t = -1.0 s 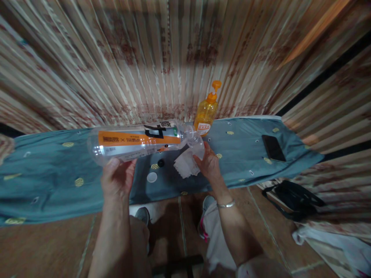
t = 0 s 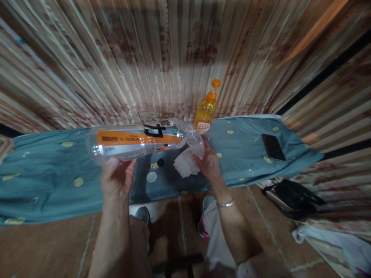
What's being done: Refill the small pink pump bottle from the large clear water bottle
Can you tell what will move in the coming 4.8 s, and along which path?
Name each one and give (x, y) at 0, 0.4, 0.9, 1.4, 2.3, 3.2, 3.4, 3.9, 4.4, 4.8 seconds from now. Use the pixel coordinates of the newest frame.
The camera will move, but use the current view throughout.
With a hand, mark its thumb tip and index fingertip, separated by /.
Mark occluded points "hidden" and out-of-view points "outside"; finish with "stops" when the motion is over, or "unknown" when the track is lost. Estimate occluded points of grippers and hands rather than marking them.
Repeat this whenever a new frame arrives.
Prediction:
left hand: (121, 154)/(111, 142) (119, 154)/(112, 143) (122, 155)/(112, 142) (120, 154)/(114, 145) (121, 155)/(114, 144) (121, 156)/(115, 145) (120, 155)/(116, 145) (122, 155)/(118, 152) (122, 155)/(120, 152) (123, 153)/(122, 147)

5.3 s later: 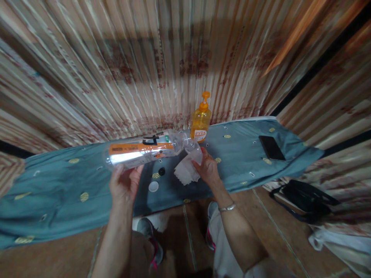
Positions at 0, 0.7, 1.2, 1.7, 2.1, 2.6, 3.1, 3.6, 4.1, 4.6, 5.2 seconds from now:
left hand: (124, 161)/(123, 154) (126, 152)/(128, 148) (127, 154)/(129, 151) (123, 156)/(125, 153) (121, 155)/(123, 152) (124, 153)/(124, 147) (121, 153)/(122, 147) (121, 152)/(123, 148) (121, 152)/(120, 144) (123, 151)/(118, 140) (122, 152)/(119, 143)

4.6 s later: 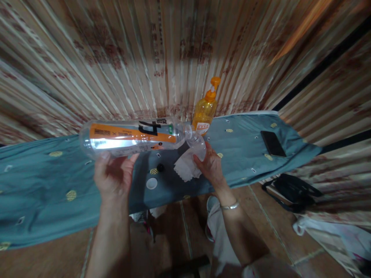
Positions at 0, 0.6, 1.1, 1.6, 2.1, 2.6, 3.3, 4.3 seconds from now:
left hand: (114, 147)/(106, 132) (112, 149)/(108, 136) stops

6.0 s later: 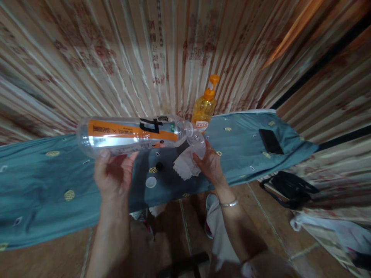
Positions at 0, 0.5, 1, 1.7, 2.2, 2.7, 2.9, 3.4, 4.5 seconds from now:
left hand: (114, 147)/(107, 135) (113, 147)/(108, 138) (114, 146)/(107, 134) (113, 146)/(107, 135) (113, 146)/(110, 138) (113, 148)/(110, 147) (112, 147)/(111, 143) (111, 147)/(113, 141) (115, 146)/(114, 138)

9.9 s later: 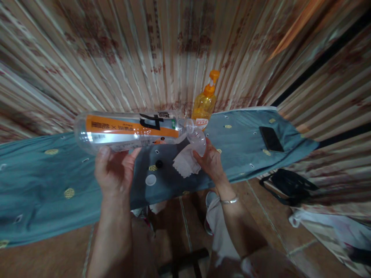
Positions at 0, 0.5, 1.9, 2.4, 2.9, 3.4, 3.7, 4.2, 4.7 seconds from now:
left hand: (112, 144)/(109, 132) (112, 144)/(110, 134) (112, 144)/(109, 131) (113, 144)/(114, 136) (111, 144)/(112, 136) (110, 144)/(112, 139) (112, 143)/(111, 132) stops

